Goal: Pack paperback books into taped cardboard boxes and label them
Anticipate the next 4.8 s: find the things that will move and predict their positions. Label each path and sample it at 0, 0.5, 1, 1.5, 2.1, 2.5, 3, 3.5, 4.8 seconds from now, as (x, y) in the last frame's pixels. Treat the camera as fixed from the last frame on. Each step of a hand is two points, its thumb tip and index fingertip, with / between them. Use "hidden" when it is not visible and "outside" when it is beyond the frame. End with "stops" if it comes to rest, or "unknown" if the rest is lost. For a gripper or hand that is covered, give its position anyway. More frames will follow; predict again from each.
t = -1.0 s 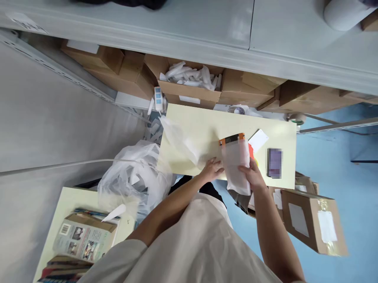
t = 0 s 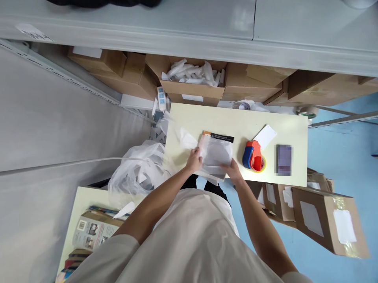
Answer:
orange and black paperback book: (215, 154) (227, 155) (199, 150) (198, 148) (186, 118) (184, 119) (186, 120) (186, 120) hidden
white foam wrapping sheet: (192, 145) (198, 153) (197, 154) (196, 152) (185, 122) (183, 123) (185, 126) (185, 126) hidden
left hand: (202, 159)/(203, 150) (200, 156)/(201, 149) (188, 146)/(189, 144) (186, 155)/(177, 147) (174, 135)/(173, 125) (177, 137)/(172, 127) (179, 191)/(176, 182) outside/(140, 282) outside
right hand: (226, 162)/(228, 158) (232, 165)/(237, 159) (189, 161)/(192, 150) (206, 162)/(213, 153) (195, 138)/(199, 128) (196, 142)/(205, 129) (210, 178)/(208, 164) (157, 252)/(155, 245) outside

